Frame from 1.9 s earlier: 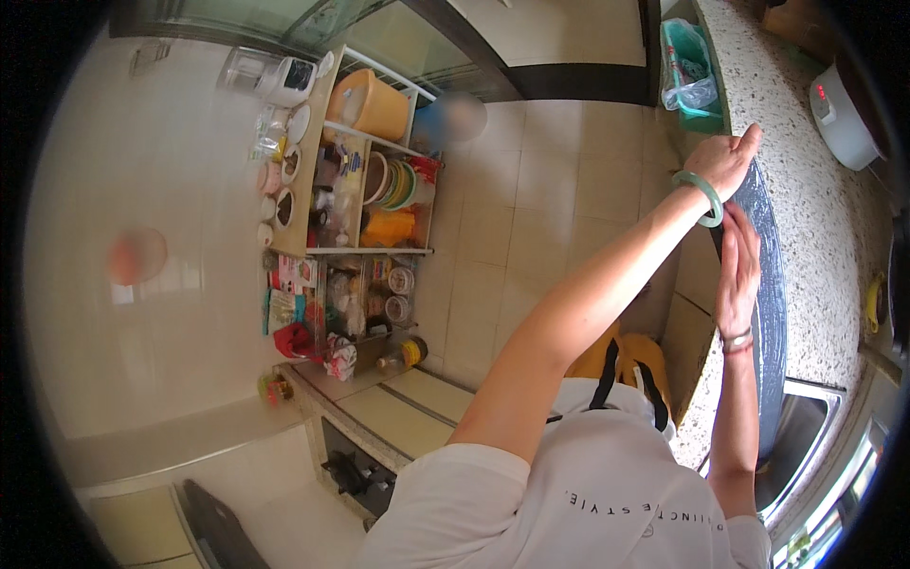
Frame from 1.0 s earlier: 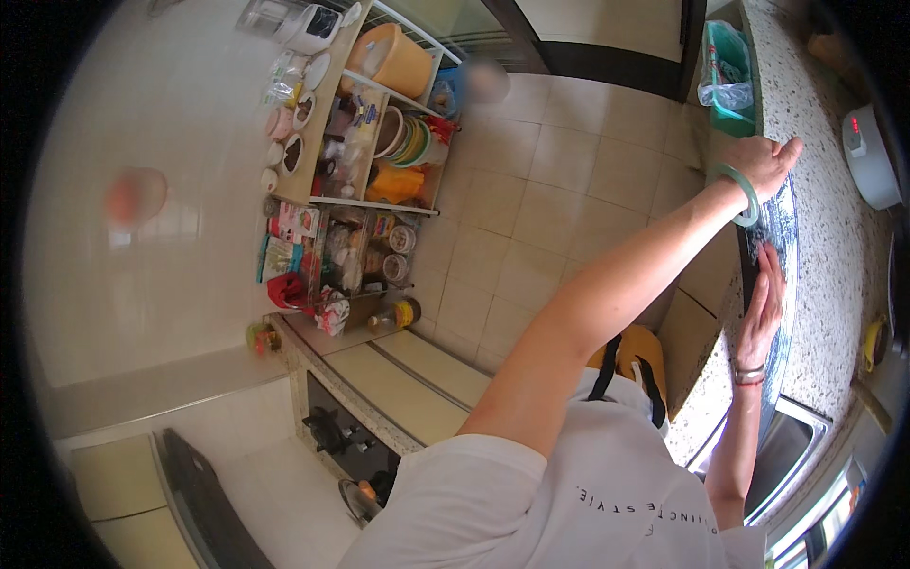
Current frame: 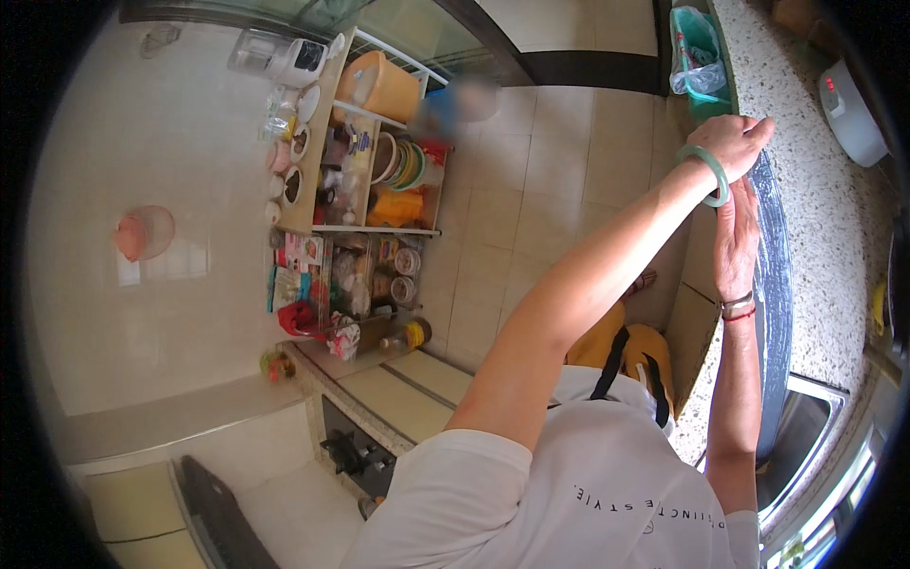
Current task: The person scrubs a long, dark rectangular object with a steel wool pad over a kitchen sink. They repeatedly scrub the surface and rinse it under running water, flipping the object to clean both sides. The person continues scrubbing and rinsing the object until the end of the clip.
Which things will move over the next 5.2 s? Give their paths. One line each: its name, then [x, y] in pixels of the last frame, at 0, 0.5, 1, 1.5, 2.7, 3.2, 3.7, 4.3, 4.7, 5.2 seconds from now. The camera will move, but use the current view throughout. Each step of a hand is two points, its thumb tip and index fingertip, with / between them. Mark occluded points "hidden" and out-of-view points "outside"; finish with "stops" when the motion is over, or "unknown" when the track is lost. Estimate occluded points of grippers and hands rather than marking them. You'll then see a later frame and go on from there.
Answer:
long dark gray tray: [769, 277] [774, 269] [775, 277] [773, 278] [774, 293] [776, 293] [775, 295] [774, 289] [778, 291] [782, 301]
steel wool pad: [752, 244] [753, 250] [743, 229] hidden [740, 180] [758, 167] [747, 177] [732, 189] [735, 214] [748, 245]
left hand: [772, 125]/[758, 144] [774, 136]/[754, 136] [767, 134]/[751, 135] [770, 140]/[748, 125] [752, 108]/[741, 130] [753, 111]/[739, 127] [766, 124]/[750, 137] [758, 110]/[740, 127] [754, 120]/[741, 129] [751, 121]/[740, 124]
right hand: [726, 193]/[723, 168] [753, 274]/[748, 246] [745, 257]/[740, 230] [720, 202]/[714, 178] [711, 206]/[728, 173] [727, 193]/[743, 157] [715, 213]/[722, 180] [707, 205]/[711, 171] [718, 244]/[734, 206] [732, 267]/[755, 236]

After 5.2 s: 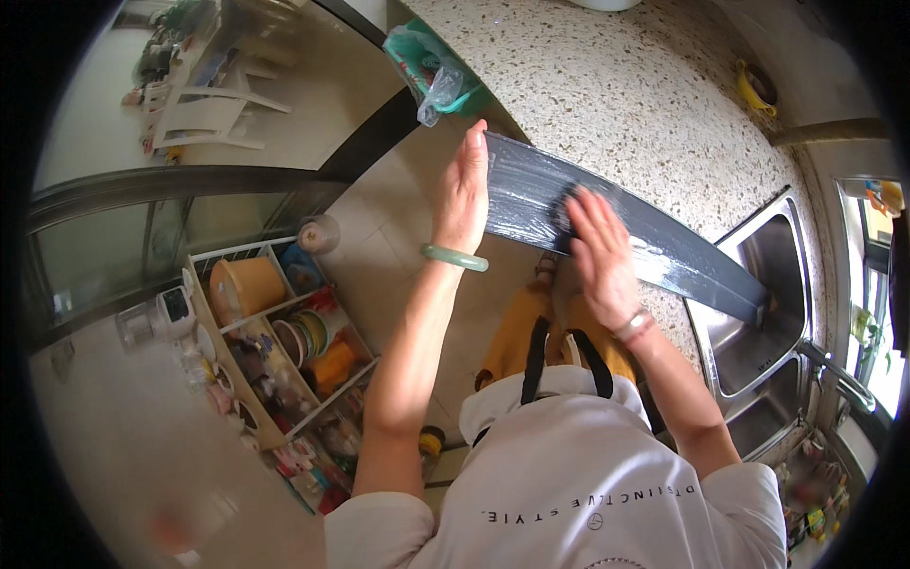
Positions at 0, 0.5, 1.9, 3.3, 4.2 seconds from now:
long dark gray tray: [637, 239] [640, 238] [671, 260] [689, 270] [678, 263]
steel wool pad: [573, 213] [605, 230] [741, 287] [728, 275] [727, 279]
left hand: [473, 130]/[481, 122] [470, 135]/[478, 126] [592, 268]/[664, 224] [644, 294]/[678, 242] [679, 314]/[702, 294]
right hand: [576, 244]/[573, 200] [606, 261]/[606, 221] [734, 289]/[744, 286] [714, 277]/[732, 272] [718, 289]/[729, 274]

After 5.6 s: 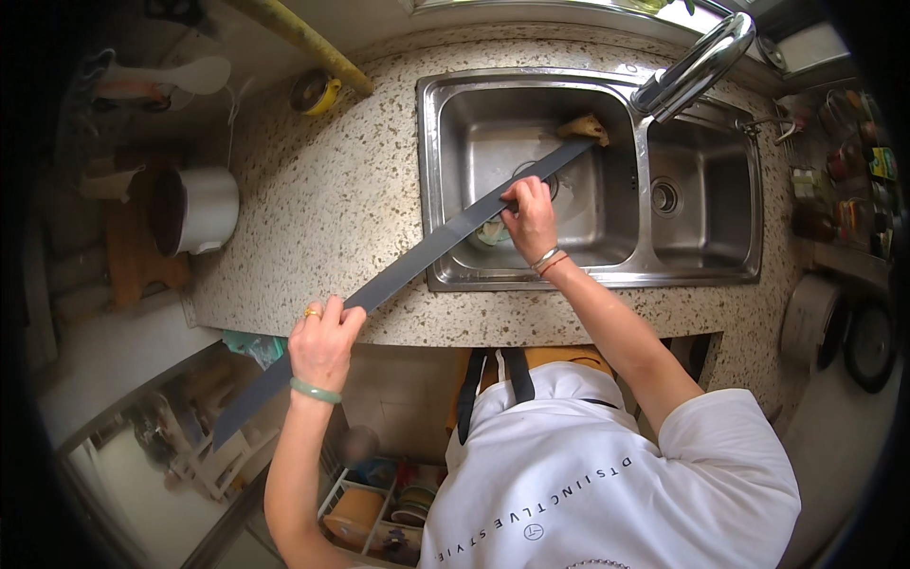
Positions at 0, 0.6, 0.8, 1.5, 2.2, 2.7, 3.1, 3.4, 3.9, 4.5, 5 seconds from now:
long dark gray tray: [412, 263] [402, 243] [412, 252] [429, 271] [447, 260] [467, 253] [470, 247] [472, 244] [478, 240] [479, 237] [462, 270]
steel wool pad: [512, 206] [513, 205] [514, 211] [479, 231] [479, 209] [524, 173] [557, 148] [562, 143] [580, 158] [589, 149] [522, 182]
left hand: [339, 317]/[345, 323] [329, 311]/[333, 325] [349, 320]/[353, 333] [408, 318]/[443, 283] [486, 280]/[477, 222] [523, 252]/[509, 196] unknown
right hand: [510, 211]/[511, 197] [504, 207]/[510, 192] [509, 215]/[514, 199] [488, 239]/[485, 215] [486, 219]/[482, 200] [527, 186]/[522, 169] [554, 160]/[552, 144] [564, 148]/[560, 135] [565, 165]/[580, 153] [582, 156]/[590, 142] [525, 199]/[520, 178]

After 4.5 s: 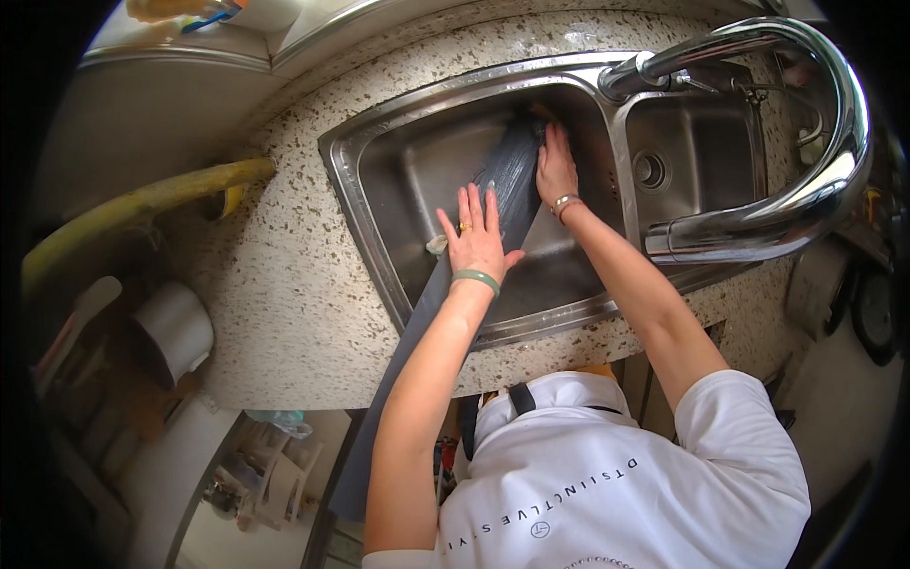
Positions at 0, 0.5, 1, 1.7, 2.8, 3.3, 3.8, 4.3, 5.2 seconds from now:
long dark gray tray: [448, 282] [440, 323] [435, 346] [428, 367] [406, 424] [382, 507] [372, 535] [367, 542] [345, 495]
steel wool pad: [549, 135] [478, 213] [429, 332] [481, 261] [367, 485] [337, 529] [360, 517] [381, 483] [460, 344]
left hand: [517, 253]/[486, 190] [498, 304]/[460, 258] [474, 370]/[427, 337] [455, 397]/[399, 376] [353, 507]/[344, 488] [320, 553]/[304, 530] outside/[271, 555] outside outside
right hand: [542, 147]/[548, 125] [486, 231]/[474, 210] [450, 344]/[424, 330] [487, 287]/[462, 265] [383, 489]/[359, 487] [351, 526]/[331, 532] [378, 507]/[353, 527] [398, 475]/[375, 493] [483, 318]/[456, 321]

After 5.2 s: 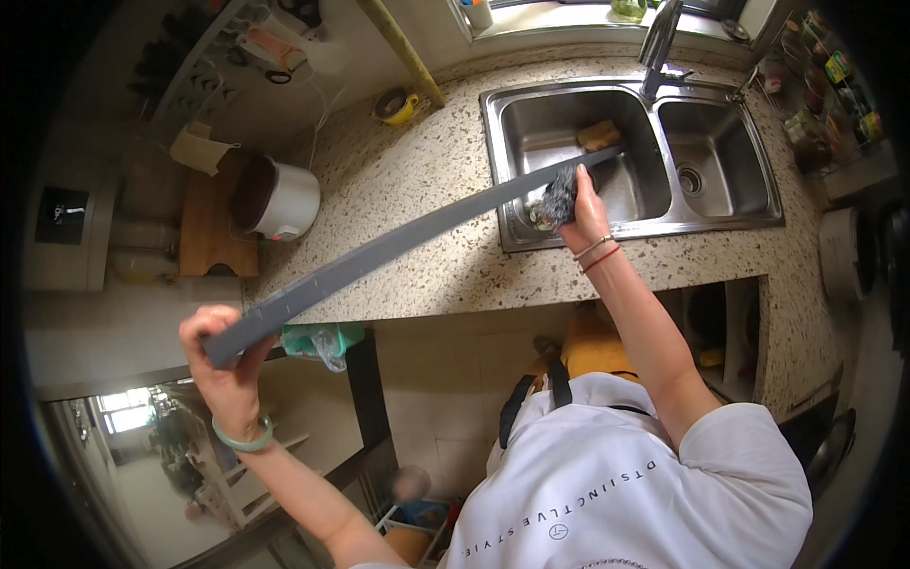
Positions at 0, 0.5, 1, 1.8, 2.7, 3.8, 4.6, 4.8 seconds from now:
long dark gray tray: [429, 226] [433, 243] [432, 258] [444, 225] [389, 221] [378, 235] [385, 234] [389, 229]
steel wool pad: [559, 199] [542, 225] [535, 245] [552, 215] [302, 251] [257, 299] [311, 286] [294, 302]
left hand: [274, 329]/[228, 320] [269, 358]/[265, 377] [248, 392]/[234, 377] [256, 305]/[256, 273] [233, 281]/[263, 236] [217, 298]/[264, 236] [216, 293]/[261, 232] [217, 288]/[262, 227]
right hand: [579, 168]/[560, 173] [540, 198]/[539, 205] [528, 224]/[529, 227] [538, 203]/[556, 208] [320, 262]/[304, 246] [275, 293]/[268, 285] [334, 297]/[311, 286] [305, 322]/[288, 311]

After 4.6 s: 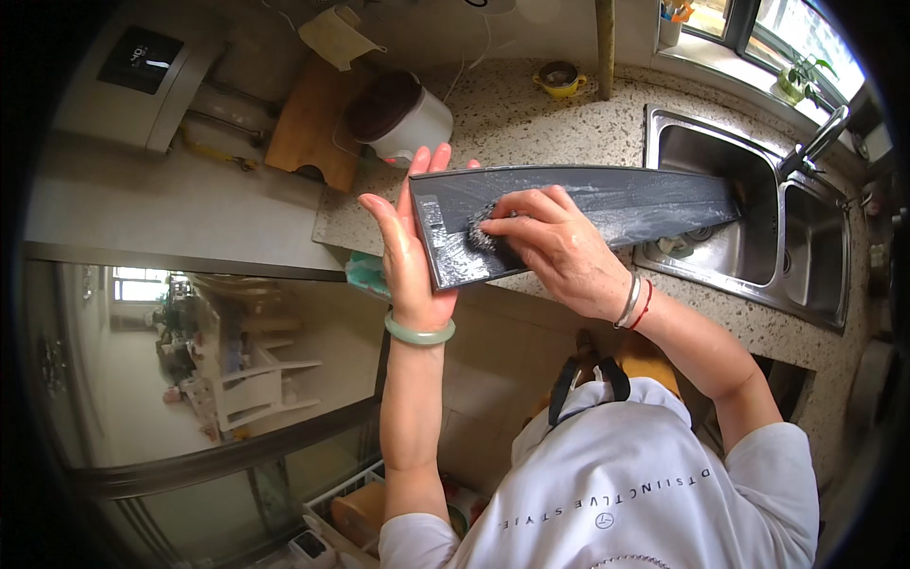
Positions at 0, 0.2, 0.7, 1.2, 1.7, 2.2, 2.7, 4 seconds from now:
long dark gray tray: [597, 211] [604, 207] [603, 211] [606, 203] [586, 222] [573, 231] [571, 249] [567, 259]
steel wool pad: [488, 230] [468, 243] [494, 232] [424, 251] [457, 244] [493, 263] [606, 245] [566, 238]
left hand: [355, 195]/[430, 145] [361, 189]/[436, 141] [360, 197]/[436, 143] [350, 200]/[432, 142] [404, 187]/[432, 163] [404, 221]/[424, 194] [413, 260]/[426, 235] [443, 290]/[423, 265]
right hand: [512, 254]/[489, 231] [474, 271]/[455, 250] [514, 248]/[504, 221] [434, 235]/[438, 224] [457, 257]/[453, 228] [506, 262]/[482, 261] [600, 246]/[599, 242] [567, 259]/[563, 240]

